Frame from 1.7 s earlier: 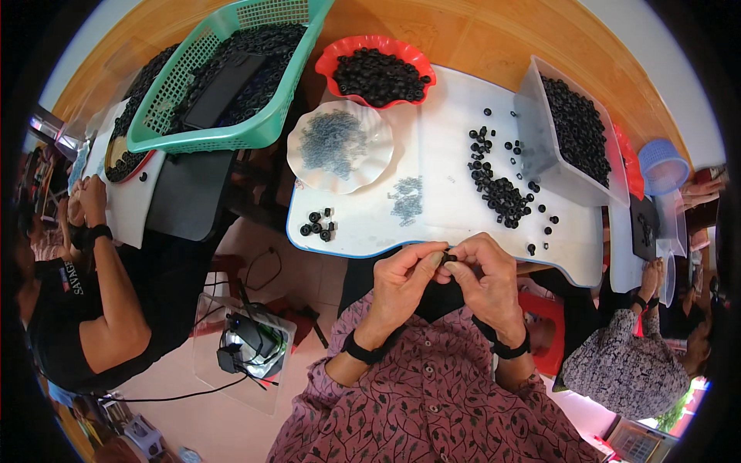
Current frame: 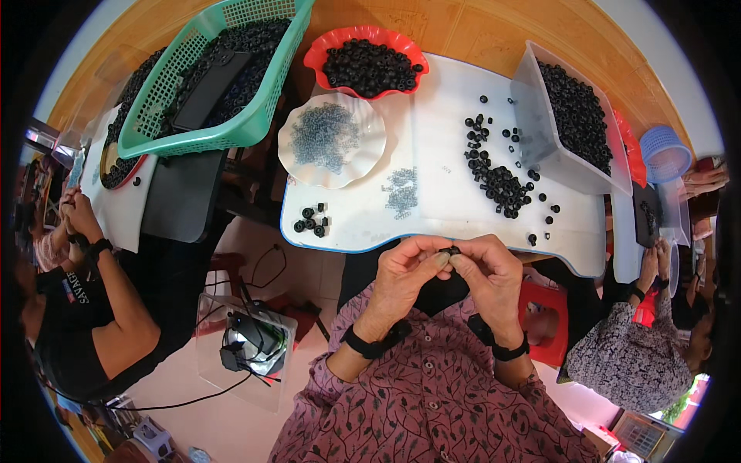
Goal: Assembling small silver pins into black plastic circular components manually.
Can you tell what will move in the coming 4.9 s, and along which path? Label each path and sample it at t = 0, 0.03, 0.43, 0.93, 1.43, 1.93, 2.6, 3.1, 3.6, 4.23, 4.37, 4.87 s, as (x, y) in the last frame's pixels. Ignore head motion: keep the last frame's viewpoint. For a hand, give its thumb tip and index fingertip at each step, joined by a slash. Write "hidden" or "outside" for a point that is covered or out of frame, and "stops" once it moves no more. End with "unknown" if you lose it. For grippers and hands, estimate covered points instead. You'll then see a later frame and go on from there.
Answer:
left hand: (442, 256)/(448, 243) (442, 256)/(447, 243) (433, 249)/(444, 234) (431, 246)/(443, 232) (434, 247)/(444, 232) (436, 249)/(443, 233) (447, 255)/(448, 242) (438, 253)/(444, 234) (431, 263)/(443, 238) (442, 270)/(447, 247) stops
right hand: (458, 258)/(460, 249) (458, 257)/(460, 248) (461, 253)/(461, 243) (458, 250)/(461, 242) (458, 249)/(463, 242) (456, 249)/(463, 242) (450, 260)/(459, 250) (463, 259)/(466, 244) (425, 286)/(452, 236) (429, 275)/(449, 230) (428, 275)/(450, 226) (433, 278)/(471, 216)

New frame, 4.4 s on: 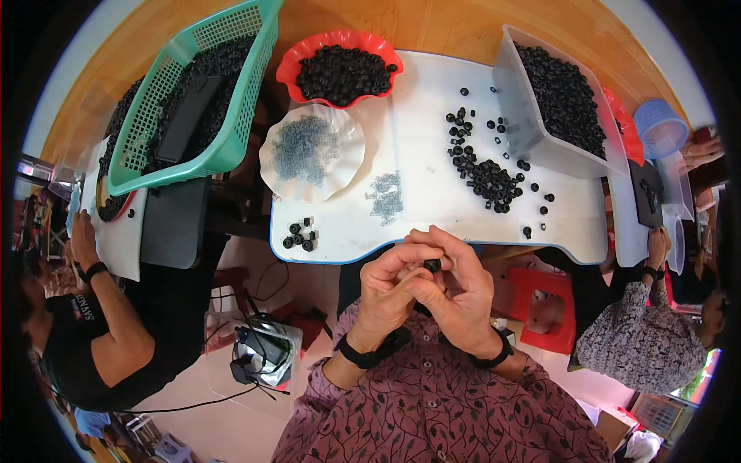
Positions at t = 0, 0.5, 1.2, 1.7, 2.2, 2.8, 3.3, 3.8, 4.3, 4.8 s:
black plastic circular component: (432, 266) (440, 270) (445, 282) (449, 291) (444, 291) (407, 195) hidden hidden hidden hidden
left hand: (427, 277)/(433, 252) (428, 280)/(439, 255) (428, 288)/(435, 272) (452, 303)/(450, 274) (445, 302)/(451, 272) (398, 193)/(403, 185) (357, 90)/(358, 85) (352, 203)/(358, 195) (371, 230)/(373, 223) (386, 234)/(387, 227)
right hand: (414, 283)/(433, 231) (418, 286)/(452, 220) (448, 293)/(444, 281) (466, 296)/(459, 285) (463, 293)/(458, 290) (446, 259)/(442, 252) (446, 253)/(440, 247) (447, 240)/(446, 232) (436, 183)/(437, 171) (434, 192)/(437, 191)

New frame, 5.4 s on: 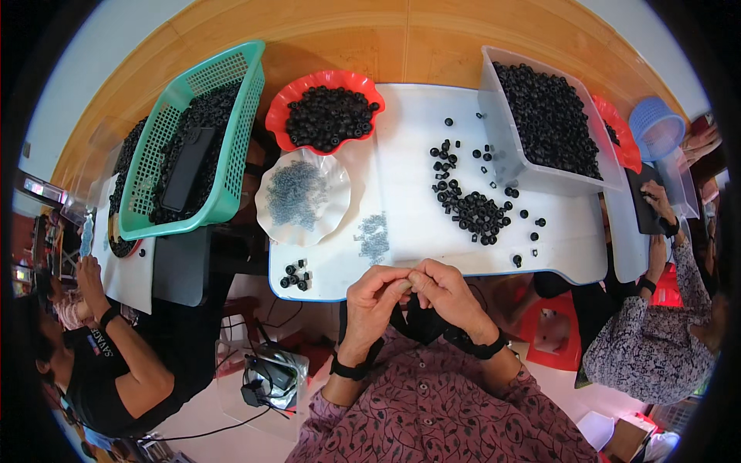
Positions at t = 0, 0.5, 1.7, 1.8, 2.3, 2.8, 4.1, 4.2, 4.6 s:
black plastic circular component: hidden hidden (430, 174) (430, 174) (430, 174) (419, 215) (412, 235) stops
left hand: (405, 283)/(408, 271) (399, 272)/(402, 266) (382, 267)/(389, 264) (381, 266)/(389, 264) (383, 268)/(386, 261) (382, 269)/(386, 262) (386, 270)/(401, 272) (393, 270)/(407, 273) (415, 257)/(423, 262)
right hand: (413, 275)/(413, 284) (417, 261)/(420, 262) (445, 201)/(442, 198) (450, 198)/(448, 194) (440, 180)/(435, 170) (427, 221)/(426, 208) (409, 279)/(406, 269) (413, 278)/(411, 271) (433, 267)/(433, 262)

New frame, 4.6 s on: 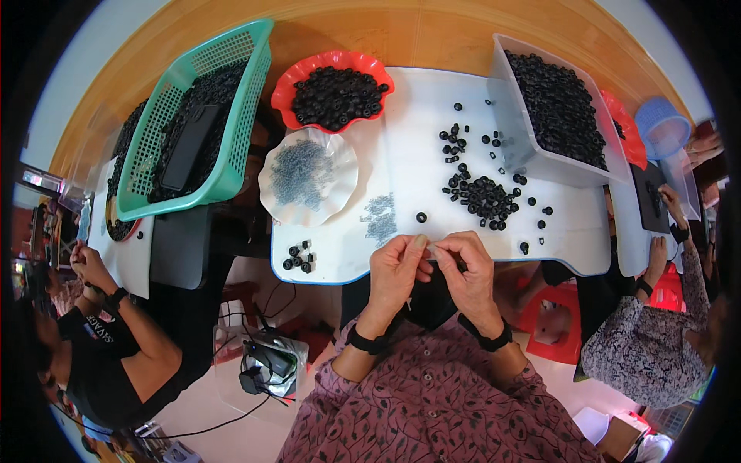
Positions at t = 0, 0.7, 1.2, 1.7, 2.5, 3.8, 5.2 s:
black plastic circular component: (421, 216) (423, 221) (420, 251) (411, 268) (406, 291) (384, 282) hidden
left hand: (424, 239)/(430, 245) (427, 228)/(420, 215) (417, 259)/(420, 238) (407, 276)/(412, 252) (411, 294)/(411, 273) (386, 286)/(388, 267) (364, 264)/(368, 248)
right hand: (442, 251)/(442, 245) (453, 250)/(456, 245) (454, 261)/(458, 255) (441, 276)/(444, 268) (424, 294)/(425, 290) (370, 365)/(369, 354) (342, 392)/(328, 389)

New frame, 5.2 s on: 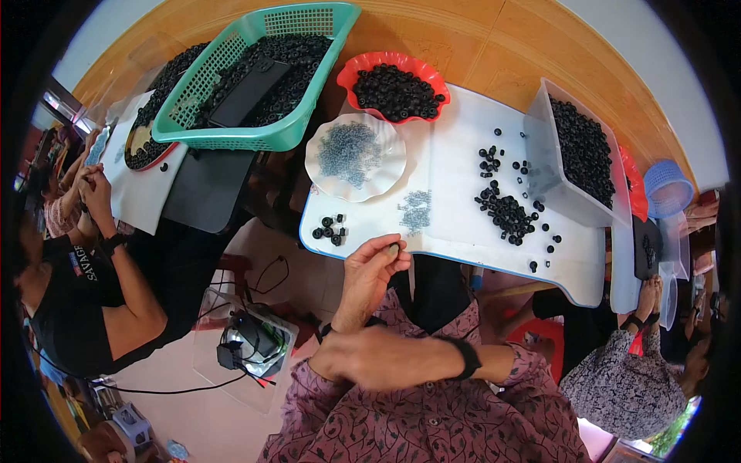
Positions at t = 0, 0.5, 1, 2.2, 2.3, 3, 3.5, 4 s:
small black plastic insert: hidden hidden hidden (445, 248) (445, 249) (460, 265) (468, 271) (476, 277)
left hand: (390, 250)/(397, 236) (395, 255)/(403, 243) (400, 255)/(408, 246) (430, 255)/(437, 243) (432, 255)/(439, 244) (449, 269)/(457, 260) (460, 280)/(469, 269) (465, 281)/(473, 271)
right hand: (349, 373)/(335, 367) (471, 236)/(469, 233) (479, 209)/(480, 205) (450, 255)/(451, 248) (450, 255)/(451, 249) (466, 270)/(465, 259) (474, 280)/(477, 267) (480, 283)/(481, 272)

